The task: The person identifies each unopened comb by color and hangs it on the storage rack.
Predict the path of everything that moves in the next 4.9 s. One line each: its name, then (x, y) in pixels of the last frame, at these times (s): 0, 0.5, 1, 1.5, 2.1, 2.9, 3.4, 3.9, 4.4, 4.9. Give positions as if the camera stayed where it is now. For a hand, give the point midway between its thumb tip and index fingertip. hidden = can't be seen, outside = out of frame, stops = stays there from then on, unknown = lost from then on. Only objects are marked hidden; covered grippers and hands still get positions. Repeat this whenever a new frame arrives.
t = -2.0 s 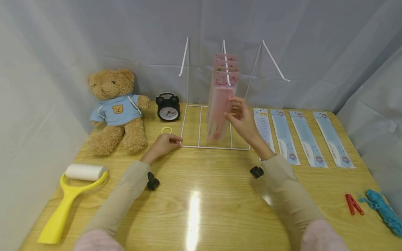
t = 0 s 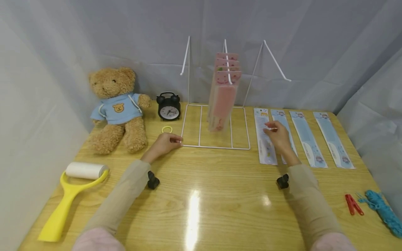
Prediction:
packaged pale blue wide-tooth comb: (264, 135) (264, 135) (265, 135) (265, 134) (265, 135) (264, 135) (274, 130) (276, 124) (270, 117) (265, 103)
right hand: (258, 127) (257, 132) (255, 133) (255, 134) (258, 132) (259, 138) (267, 138) (269, 131) (264, 124) (257, 111)

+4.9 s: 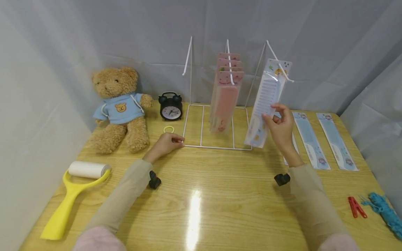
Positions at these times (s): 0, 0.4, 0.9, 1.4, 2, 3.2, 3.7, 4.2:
packaged pale blue wide-tooth comb: (267, 104) (262, 95) (260, 89) (263, 87) (260, 87) stops
packaged light blue comb: (289, 133) (289, 133) (289, 133) (289, 133) (289, 133) (286, 137) (285, 141) (282, 142)
right hand: (259, 111) (255, 103) (253, 99) (257, 102) (271, 112) (276, 134) stops

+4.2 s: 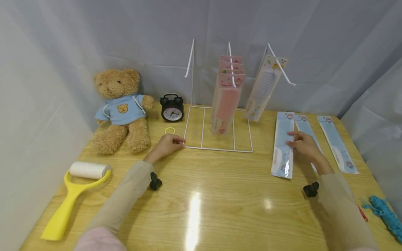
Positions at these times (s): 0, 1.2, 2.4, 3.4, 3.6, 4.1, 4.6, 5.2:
packaged light blue comb: (284, 144) (281, 126) (270, 110) (269, 98) (268, 96) (266, 94) stops
right hand: (278, 137) (277, 132) (265, 113) (264, 107) (264, 108) (268, 110) (277, 120) (292, 129)

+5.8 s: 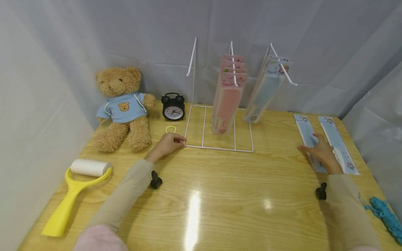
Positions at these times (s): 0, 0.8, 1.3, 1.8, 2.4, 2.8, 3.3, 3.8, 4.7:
packaged light blue comb: (311, 140) (310, 142) (309, 145) (309, 143) (306, 125) (311, 121) (287, 126) (283, 124) (278, 121)
right hand: (298, 138) (299, 142) (300, 144) (303, 141) (303, 133) (301, 135) (283, 139) (278, 138) (273, 131)

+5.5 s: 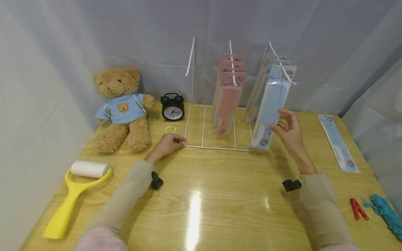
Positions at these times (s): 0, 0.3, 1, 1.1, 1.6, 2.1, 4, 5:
packaged light blue comb: (273, 107) (272, 105) (268, 97) stops
packaged light blue comb: (338, 142) (338, 142) (338, 142) (338, 142) (338, 142) (338, 142) (338, 144) (331, 117)
right hand: (267, 120) (266, 117) (263, 122) (264, 123) (283, 127) (312, 127) (330, 148) (319, 131)

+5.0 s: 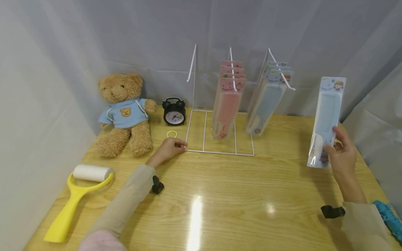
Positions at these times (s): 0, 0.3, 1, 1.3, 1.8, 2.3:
packaged light blue comb: (327, 122) (323, 119) (292, 132) (287, 134) (278, 123) hidden
right hand: (319, 135) (312, 136) (283, 150) (278, 150) (271, 141) unknown

